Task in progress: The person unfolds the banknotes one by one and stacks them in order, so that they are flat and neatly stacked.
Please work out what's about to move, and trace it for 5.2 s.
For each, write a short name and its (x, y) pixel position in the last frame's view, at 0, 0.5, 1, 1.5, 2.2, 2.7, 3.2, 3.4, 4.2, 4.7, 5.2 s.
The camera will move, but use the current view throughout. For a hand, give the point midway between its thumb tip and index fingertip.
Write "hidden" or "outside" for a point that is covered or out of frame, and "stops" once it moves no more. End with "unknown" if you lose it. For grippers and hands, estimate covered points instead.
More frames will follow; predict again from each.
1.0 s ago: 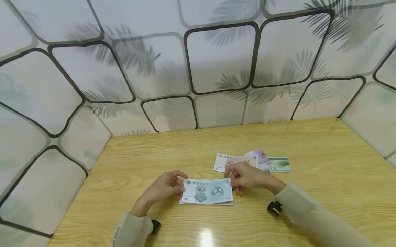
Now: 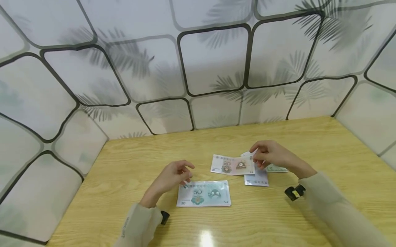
beige 20 banknote: (233, 165) (233, 165) (233, 165) (233, 165) (235, 164) (234, 165) (236, 164) (236, 162) (233, 157) (228, 158) (222, 159)
left hand: (193, 171) (202, 164) (207, 160) (208, 156) (208, 157) (209, 156) (212, 156) (212, 156) (211, 152) (207, 154) (202, 155)
right hand: (251, 155) (257, 156) (257, 157) (257, 158) (254, 157) (252, 158) (250, 158) (250, 156) (248, 152) (246, 153) (241, 154)

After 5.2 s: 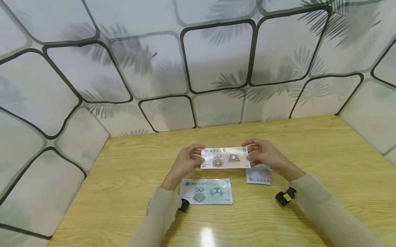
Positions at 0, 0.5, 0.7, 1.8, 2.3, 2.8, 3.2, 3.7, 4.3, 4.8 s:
beige 20 banknote: (225, 158) (220, 162) (218, 163) (210, 176) (208, 184) (207, 189) (206, 190) (206, 191) (209, 183) (210, 174)
left hand: (205, 153) (198, 157) (197, 158) (191, 172) (190, 179) (189, 182) (188, 182) (193, 193) (196, 184) (197, 176)
right hand: (244, 152) (238, 155) (237, 156) (230, 168) (228, 177) (226, 180) (227, 183) (221, 190) (225, 181) (225, 174)

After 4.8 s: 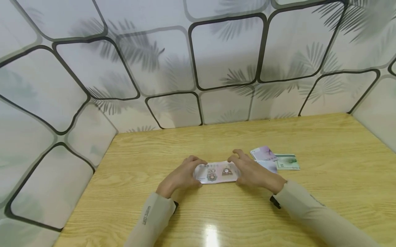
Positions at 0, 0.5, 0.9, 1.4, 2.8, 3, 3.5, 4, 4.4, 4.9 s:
blue 10 banknote: (267, 167) (267, 167) (267, 167) (267, 167) (267, 167) (267, 167) (272, 173) (270, 173) (268, 168) (271, 156)
left hand: (204, 174) (206, 169) (212, 163) (221, 161) (243, 163) (245, 164) (250, 166) (253, 169) (253, 162) (252, 158)
right hand: (232, 172) (236, 166) (249, 156) (260, 154) (274, 162) (274, 163) (274, 164) (271, 164) (269, 158) (266, 150)

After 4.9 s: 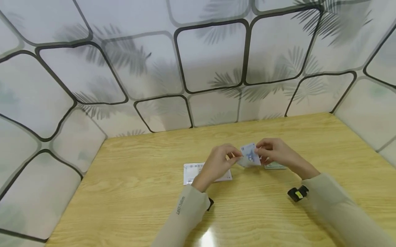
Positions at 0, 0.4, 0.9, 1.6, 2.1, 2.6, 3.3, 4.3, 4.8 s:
blue 10 banknote: (249, 156) (245, 151) (244, 152) (236, 153) (231, 153) (223, 154) (211, 159) (208, 168) (208, 170)
left hand: (240, 158) (233, 160) (224, 152) (215, 151) (208, 152) (201, 153) (189, 157) (188, 164) (187, 163)
right hand: (254, 150) (257, 146) (255, 144) (253, 150) (250, 149) (243, 151) (230, 156) (225, 161) (231, 158)

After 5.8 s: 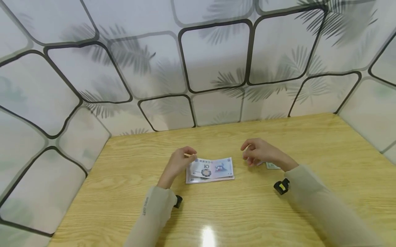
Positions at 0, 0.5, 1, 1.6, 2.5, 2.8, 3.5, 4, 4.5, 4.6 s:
blue 10 banknote: (212, 169) (211, 169) (200, 170) stops
purple 5 banknote: (260, 154) (260, 154) (260, 154) (260, 154) (260, 154) (260, 154) (260, 154) (260, 154) (267, 153) (268, 153)
left hand: (196, 155) (194, 156) (194, 154) (209, 151) (228, 149) (237, 148) (245, 145) (251, 149) (255, 150) (256, 150)
right hand: (242, 153) (227, 159) (230, 156) (252, 142) (261, 147) (266, 148) (269, 150) stops

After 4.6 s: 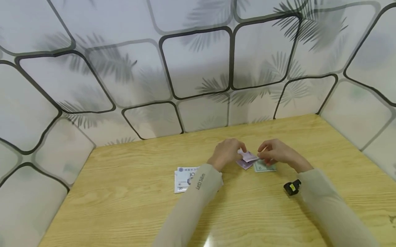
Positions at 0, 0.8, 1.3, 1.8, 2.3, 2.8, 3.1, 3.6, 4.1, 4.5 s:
purple 5 banknote: (247, 159) (247, 159) (246, 158) (244, 150) (240, 146) (238, 145) (235, 148) (230, 149) (226, 151) (224, 151)
left hand: (243, 154) (240, 154) (245, 151) (230, 140) (221, 140) (218, 143) (214, 147) (210, 148) (205, 151) (203, 151)
right hand: (257, 154) (259, 153) (258, 151) (256, 152) (257, 144) (257, 141) (253, 143) (247, 144) (244, 146) (243, 146)

